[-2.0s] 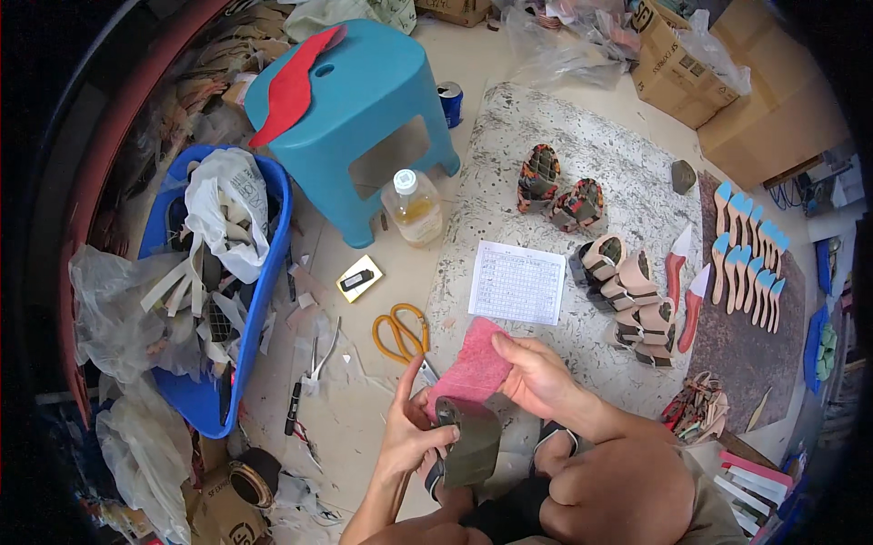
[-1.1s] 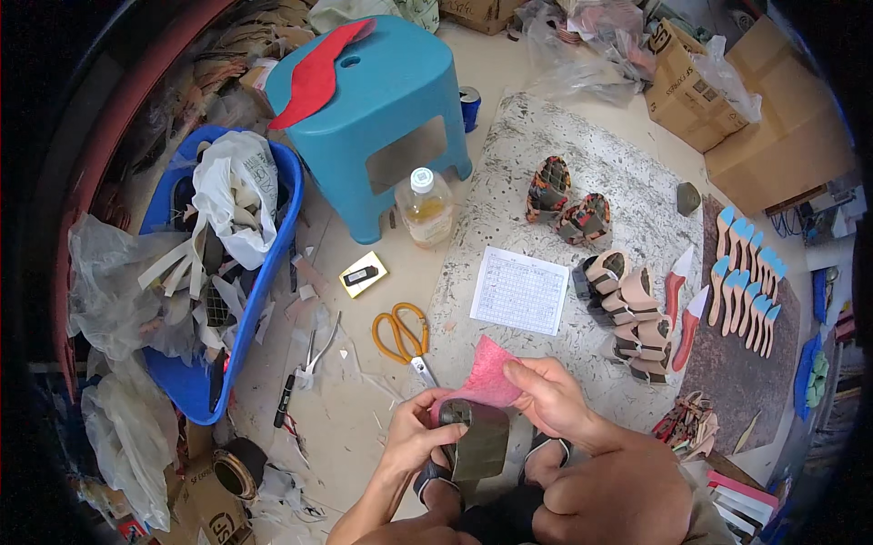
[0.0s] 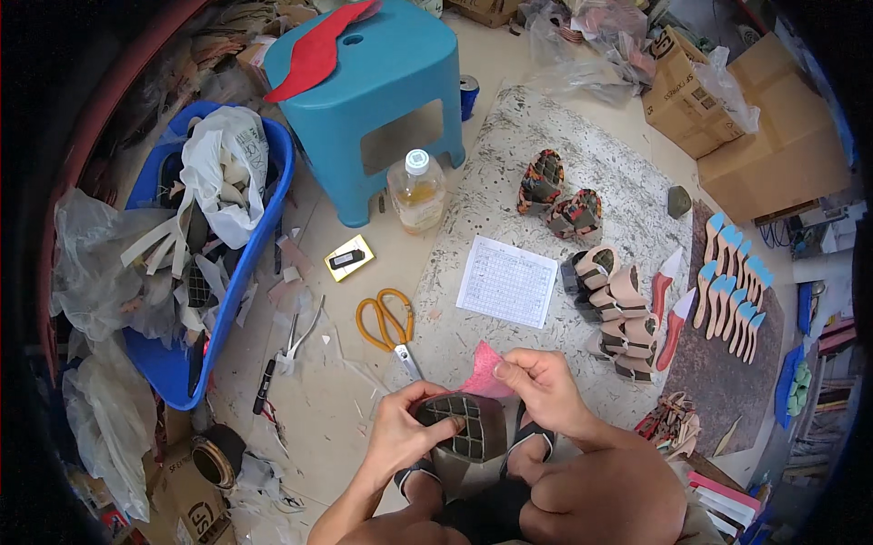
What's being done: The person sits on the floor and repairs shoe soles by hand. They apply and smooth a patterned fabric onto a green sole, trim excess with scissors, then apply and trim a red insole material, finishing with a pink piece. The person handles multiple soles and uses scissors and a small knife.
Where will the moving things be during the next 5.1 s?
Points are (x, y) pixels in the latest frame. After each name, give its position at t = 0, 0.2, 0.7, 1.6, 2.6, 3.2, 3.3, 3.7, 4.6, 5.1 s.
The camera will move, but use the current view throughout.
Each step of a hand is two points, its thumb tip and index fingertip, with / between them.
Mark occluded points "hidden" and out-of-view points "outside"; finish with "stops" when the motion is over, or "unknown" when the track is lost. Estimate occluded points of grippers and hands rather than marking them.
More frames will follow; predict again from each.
dark green wedge shoe heel: (467, 426) (465, 424) (459, 417) (453, 402) (460, 420) (361, 323) (357, 330) (380, 360) (417, 377) (446, 378)
red fabric strip with pink backing: (483, 377) (481, 377) (474, 382) (447, 371) (428, 393) (434, 365) (441, 347) (476, 322) (492, 331) (488, 336)
left hand: (456, 421)/(449, 399) (454, 420)/(448, 397) (446, 416)/(438, 394) (434, 401)/(419, 380) (453, 426)/(449, 381) (356, 348)/(327, 297) (359, 350)/(320, 302) (398, 372)/(320, 340) (435, 384)/(362, 363) (448, 395)/(401, 387)
right hand: (496, 367)/(492, 381) (493, 371)/(492, 383) (494, 373)/(497, 382) (487, 384)/(475, 368) (501, 433)/(464, 387) (450, 389)/(396, 389) (466, 332)/(414, 330) (514, 292)/(482, 282) (531, 309)/(490, 304) (522, 332)/(477, 325)

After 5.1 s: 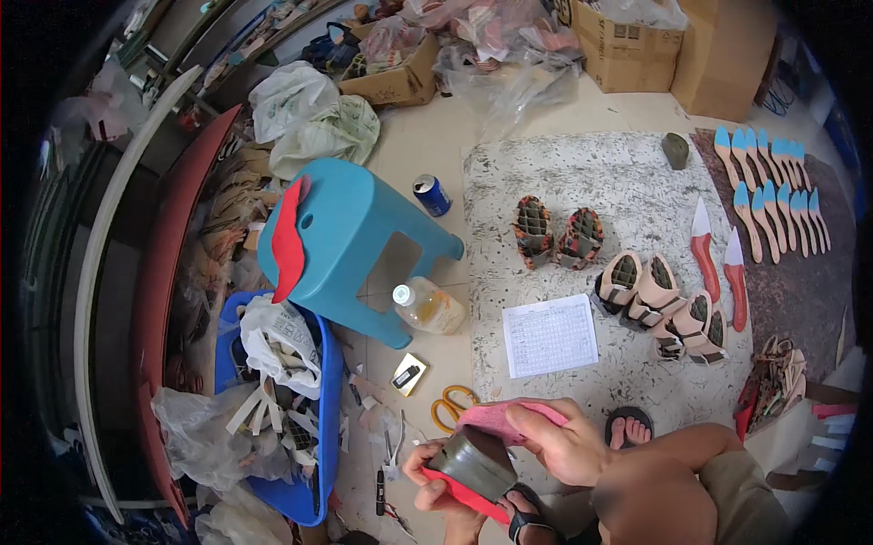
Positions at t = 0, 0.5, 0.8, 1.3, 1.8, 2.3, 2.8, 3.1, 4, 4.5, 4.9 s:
dark green wedge shoe heel: (475, 461) (485, 461) (494, 450) (491, 444) (484, 441) (457, 441) (459, 456) (470, 459) (477, 439) (470, 440) (453, 440)
red fabric strip with pink backing: (494, 421) (496, 421) (501, 416) (480, 472) (476, 469) (455, 454) (458, 452) (488, 453) (476, 459) (465, 464) (444, 413)
left hand: (481, 472)/(438, 477) (486, 469)/(451, 485) (513, 464)/(470, 472) (506, 470)/(465, 460) (498, 465)/(451, 452) (472, 453)/(422, 444) (459, 468)/(467, 426) (492, 455)/(445, 456) (490, 451)/(459, 452) (472, 444)/(412, 444) (419, 437)/(441, 411)
right hand: (512, 413)/(479, 417) (517, 409)/(488, 413) (525, 405)/(501, 409) (513, 436)/(488, 415) (517, 435)/(496, 417) (539, 501)/(494, 442) (476, 472)/(440, 403) (491, 421)/(474, 404) (482, 481)/(470, 406) (479, 480)/(463, 407) (471, 482)/(453, 446)

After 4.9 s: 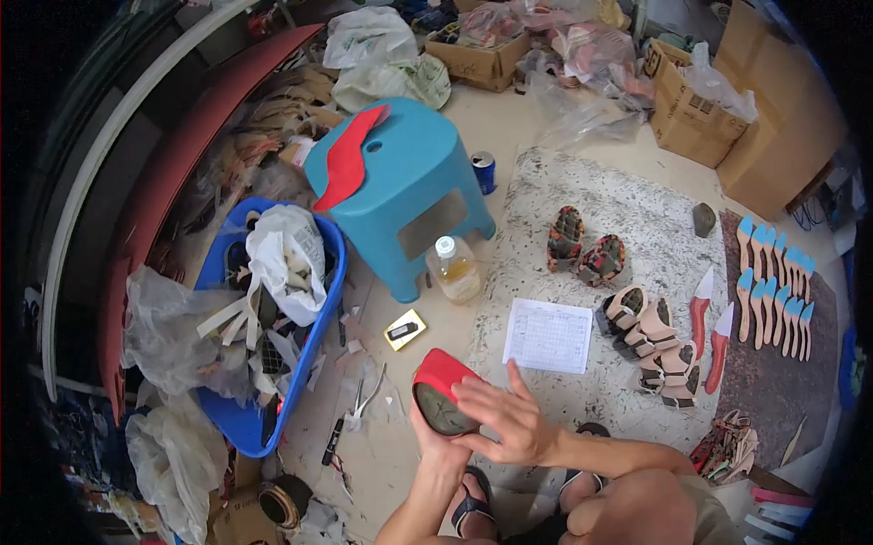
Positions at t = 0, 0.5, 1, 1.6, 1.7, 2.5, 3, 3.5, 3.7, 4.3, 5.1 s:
dark green wedge shoe heel: (445, 401) (480, 434) (458, 414) (443, 411) (437, 411) (424, 415) (473, 431) (471, 430) (456, 423) (450, 423) (462, 435)
red fabric strip with pink backing: (445, 372) (489, 425) (443, 393) (430, 384) (424, 384) (425, 394) (463, 407) (456, 403) (439, 400) (450, 423) (484, 433)
left hand: (413, 389)/(442, 369) (431, 397)/(456, 376) (410, 385)/(439, 369) (398, 392)/(423, 374) (397, 395)/(422, 374) (383, 405)/(412, 379) (430, 390)/(459, 385) (422, 390)/(457, 385) (404, 395)/(439, 381) (410, 383)/(433, 376) (417, 401)/(448, 406)
right hand: (463, 443)/(464, 400) (425, 365)/(409, 344) unknown

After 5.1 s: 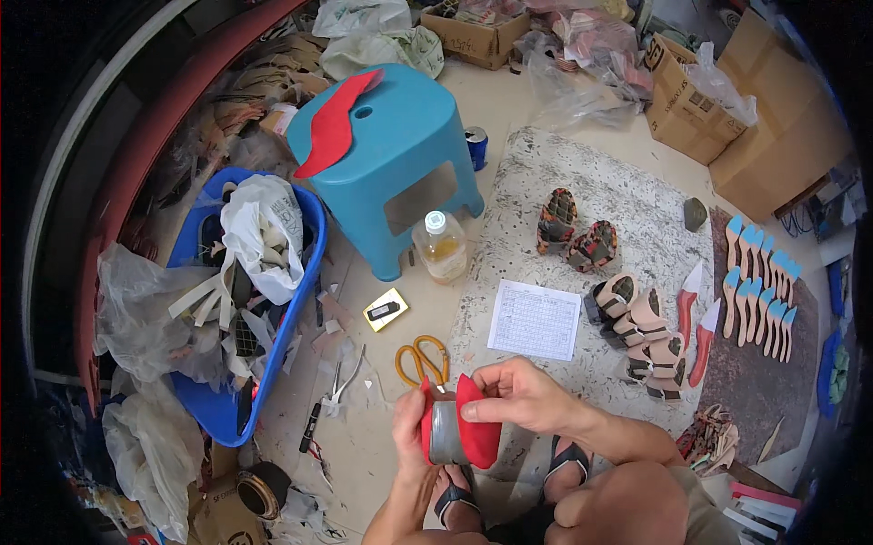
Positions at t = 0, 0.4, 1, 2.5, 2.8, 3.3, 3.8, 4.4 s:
dark green wedge shoe heel: (450, 426) (451, 428) (440, 415) (425, 419) (448, 448) (448, 431) (440, 414) (443, 416)
red fabric strip with pink backing: (475, 425) (476, 420) (451, 398) (431, 404) (470, 455) (471, 435) (412, 414) (412, 404)
left hand: (401, 389)/(434, 395) (422, 398)/(446, 403) (395, 385)/(420, 384) (382, 397)/(406, 376) (406, 393)/(435, 378) (382, 386)/(425, 379) (396, 371)/(441, 371) (372, 386)/(418, 364)
right hand: (467, 413)/(457, 410) (464, 402)/(458, 414) (464, 411)/(451, 386) (433, 464)/(413, 404) (411, 423)/(396, 387) (465, 432)/(470, 430) (493, 454)/(489, 438) (483, 408)/(466, 434)

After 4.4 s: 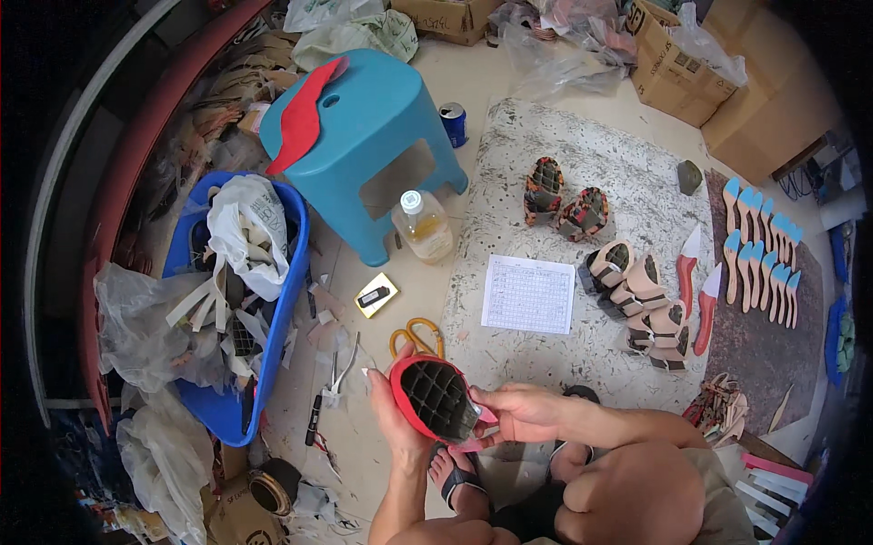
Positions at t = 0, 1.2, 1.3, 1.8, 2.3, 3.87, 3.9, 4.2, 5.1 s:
dark green wedge shoe heel: (436, 399) (449, 409) (449, 411) (441, 403) (468, 417) (471, 412) (472, 412) (468, 416) (469, 406)
red fabric strip with pink backing: (404, 388) (442, 370) (442, 371) (434, 366) (451, 409) (443, 420) (444, 418) (441, 413) (446, 427)
left hand: (362, 372)/(408, 347) (380, 367)/(435, 366) (382, 367)/(435, 368) (374, 372)/(422, 362) (412, 360)/(458, 353) (421, 367)/(459, 363) (425, 367)/(460, 363) (432, 364)/(473, 366) (395, 377)/(437, 363)
right hand: (476, 389)/(461, 416) (472, 364)/(440, 348) (466, 373)/(434, 354) (460, 390)/(434, 357) (488, 385)/(482, 376) (469, 371)/(453, 361) (469, 368)/(454, 360) (464, 355)/(460, 355) (467, 384)/(449, 366)

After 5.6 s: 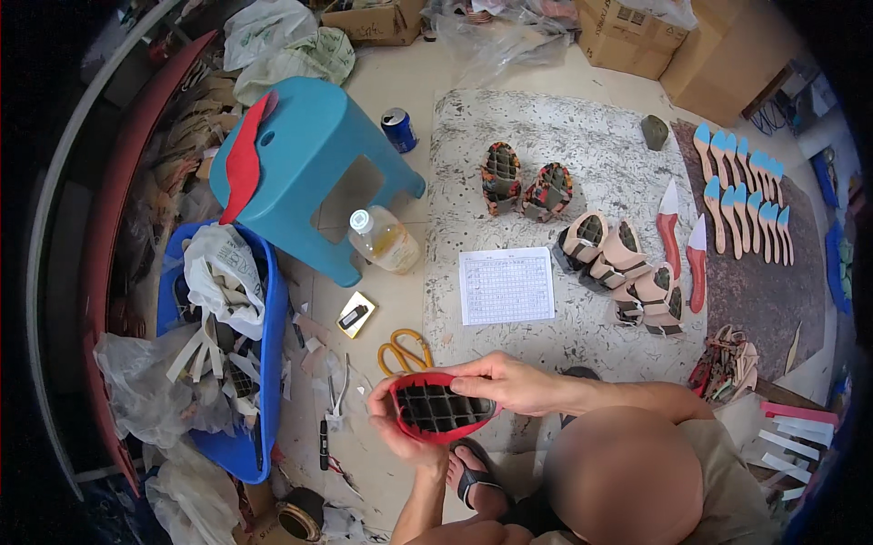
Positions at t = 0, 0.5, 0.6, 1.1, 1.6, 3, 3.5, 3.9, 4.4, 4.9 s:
dark green wedge shoe heel: (442, 409) (442, 399) (447, 400) (435, 401) (426, 395) (437, 396) (464, 395) (464, 407) (429, 389) (425, 391)
red fabric strip with pink backing: (427, 433) (432, 376) (436, 376) (425, 378) (415, 371) (414, 363) (438, 401) (437, 411) (408, 390) (424, 375)
left hand: (370, 415)/(395, 379) (389, 390)/(404, 376) (394, 392)/(406, 377) (374, 400)/(389, 383) (369, 408)/(378, 389) (391, 376)/(427, 367) (399, 382)/(436, 351) (410, 379)/(434, 351) (381, 387)/(405, 372) (438, 406)/(389, 390)
right hand: (455, 386)/(432, 376) (469, 373)/(443, 370) (468, 377)/(443, 368) (469, 377)/(446, 366) (466, 363)/(441, 358) (443, 369)/(427, 347) (435, 349)/(424, 352) (432, 372)/(420, 373) (424, 423)/(412, 353) (439, 340)/(408, 347)

